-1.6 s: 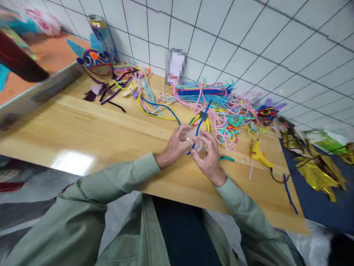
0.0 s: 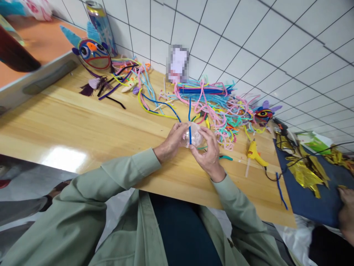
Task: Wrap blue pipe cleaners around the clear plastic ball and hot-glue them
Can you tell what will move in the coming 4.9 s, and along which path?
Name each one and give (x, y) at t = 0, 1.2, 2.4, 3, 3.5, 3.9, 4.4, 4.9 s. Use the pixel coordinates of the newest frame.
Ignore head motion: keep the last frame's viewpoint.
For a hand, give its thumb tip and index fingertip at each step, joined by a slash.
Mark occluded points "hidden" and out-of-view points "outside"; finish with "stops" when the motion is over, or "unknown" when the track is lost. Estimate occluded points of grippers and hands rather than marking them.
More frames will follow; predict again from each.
clear plastic ball: (192, 136) (196, 140) (201, 148) (199, 148) (199, 151) stops
blue pipe cleaner: (190, 132) (212, 137) (205, 145) (200, 144) (202, 147) (204, 148) (205, 148) (203, 149)
left hand: (191, 123)/(186, 128) (200, 150)/(201, 133) (201, 151)/(205, 138) (201, 149)/(196, 136) (200, 156)/(197, 136) (200, 160)/(199, 136) (201, 165)/(204, 142) (200, 166)/(204, 143)
right hand: (191, 145)/(197, 130) (207, 141)/(205, 139) (205, 137)/(206, 142) (205, 138)/(205, 142) (205, 141)/(206, 143) (206, 143)/(207, 144) (203, 150)/(207, 141) (201, 153)/(202, 139)

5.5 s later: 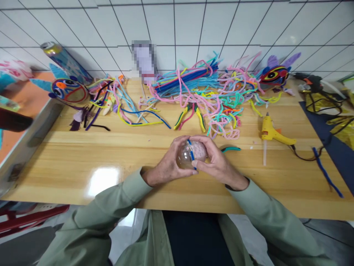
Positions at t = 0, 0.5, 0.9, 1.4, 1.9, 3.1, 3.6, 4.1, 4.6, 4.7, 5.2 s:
clear plastic ball: (192, 154) (186, 143) (180, 138) (179, 138) (179, 139) (188, 150) (187, 149) (184, 146) (183, 141) (181, 138) (168, 131)
blue pipe cleaner: (192, 154) (181, 147) (178, 140) (180, 138) (181, 140) (191, 149) (190, 148) (187, 147) (180, 143) (179, 143) (166, 135)
left hand: (197, 175)/(190, 138) (179, 138)/(186, 133) (168, 126)/(181, 127) (170, 126)/(184, 129) (180, 137)/(178, 129) (197, 164)/(189, 137) (196, 163)/(188, 138) (193, 156)/(184, 135) (175, 133)/(177, 130) (171, 128)/(178, 128) (158, 121)/(171, 119)
right hand: (190, 162)/(190, 140) (196, 149)/(196, 131) (193, 148)/(194, 134) (190, 150)/(189, 139) (191, 152)/(184, 146) (191, 149)/(191, 138) (191, 150)/(191, 138) (191, 150)/(193, 132) (196, 158)/(199, 136) (196, 164)/(201, 138) (206, 156)/(216, 136)

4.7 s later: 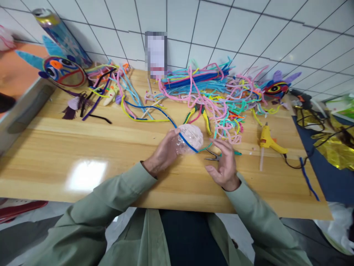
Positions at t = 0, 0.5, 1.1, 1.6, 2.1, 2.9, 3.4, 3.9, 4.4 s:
clear plastic ball: (190, 139) (173, 130) (180, 130) (190, 138) (190, 143) (187, 135) (186, 137) (181, 133) (181, 133)
blue pipe cleaner: (188, 143) (172, 134) (177, 137) (189, 140) (197, 143) (175, 137) (184, 149) (181, 140) (182, 137)
left hand: (181, 128)/(186, 128) (165, 118)/(177, 118) (171, 121)/(173, 120) (186, 131)/(179, 127) (188, 130)/(179, 128) (175, 138)/(181, 124) (177, 134)/(179, 126) (168, 122)/(175, 132) (169, 118)/(176, 132)
right hand: (205, 166)/(213, 142) (217, 159)/(233, 142) (214, 164)/(216, 150) (196, 159)/(203, 141) (185, 152)/(186, 137) (194, 143)/(201, 126) (195, 135)/(194, 124) (195, 135)/(191, 128) (194, 135)/(193, 130)

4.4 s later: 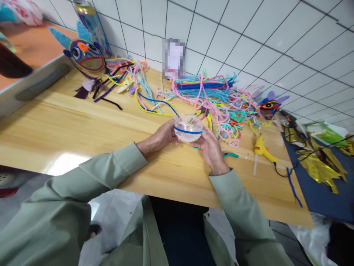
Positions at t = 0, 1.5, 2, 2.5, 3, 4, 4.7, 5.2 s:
clear plastic ball: (188, 129) (190, 138) (191, 144) (195, 142) (197, 144) (197, 147) stops
blue pipe cleaner: (188, 132) (196, 130) (200, 147) (203, 142) (204, 146) (203, 148) stops
left hand: (180, 112)/(183, 127) (175, 139)/(186, 129) (196, 155)/(194, 132) (202, 152)/(200, 132) (202, 156)/(204, 134) (201, 161)/(208, 139) (200, 163)/(205, 136) (199, 164)/(205, 138)
right hand: (201, 131)/(199, 128) (200, 136)/(197, 132) (202, 141)/(199, 140) (204, 142)/(203, 137) (205, 142)/(204, 143) (202, 147)/(204, 137) (202, 149)/(203, 140) (200, 151)/(203, 145)

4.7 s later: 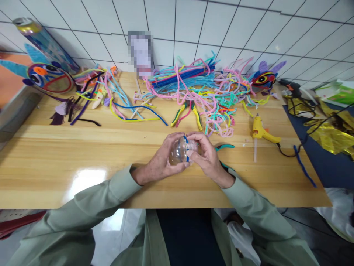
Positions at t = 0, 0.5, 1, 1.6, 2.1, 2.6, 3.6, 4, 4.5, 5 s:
blue pipe cleaner: (187, 149) (187, 151) (187, 151) (186, 152) (187, 152) (187, 153) (188, 153) (188, 154) (190, 159) (196, 158)
left hand: (188, 166)/(186, 136) (188, 167)/(187, 139) (188, 167)/(189, 138) (188, 168)/(189, 141) (188, 168)/(187, 137) (190, 169)/(189, 140) (189, 173)/(188, 138) (189, 172)/(186, 137) (188, 170)/(183, 136) (186, 163)/(178, 131)
right hand: (187, 151)/(186, 140) (185, 153)/(186, 146) (185, 153)/(187, 144) (184, 155)/(185, 148) (185, 156)/(186, 149) (185, 156)/(187, 148) (187, 155)/(187, 146) (187, 155)/(185, 144) (190, 157)/(184, 146) (202, 149)/(194, 152)

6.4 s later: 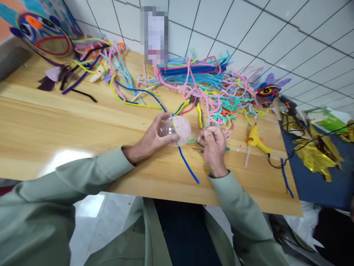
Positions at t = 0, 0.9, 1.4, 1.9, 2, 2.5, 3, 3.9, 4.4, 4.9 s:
clear plastic ball: (175, 130) (184, 132) (181, 135) (182, 138) (182, 138) (184, 139) (181, 136) (182, 140) (181, 139) (182, 136)
blue pipe cleaner: (186, 164) (205, 128) (202, 120) (223, 145) (225, 148) (233, 146) (229, 147) (229, 133) (236, 139) (251, 161)
left hand: (177, 138)/(172, 117) (172, 126)/(178, 112) (183, 154)/(182, 119) (183, 154)/(182, 120) (183, 155)/(183, 120) (185, 154)/(186, 122) (183, 152)/(181, 119) (183, 154)/(183, 124) (184, 157)/(185, 124) (185, 150)/(184, 122)
right hand: (204, 131)/(204, 135) (182, 146)/(194, 122) (196, 141)/(195, 121) (198, 146)/(195, 145) (198, 148)/(194, 147) (203, 147)/(199, 146) (190, 143)/(190, 139) (206, 135)/(203, 134) (194, 137)/(193, 139) (198, 146)/(195, 147)

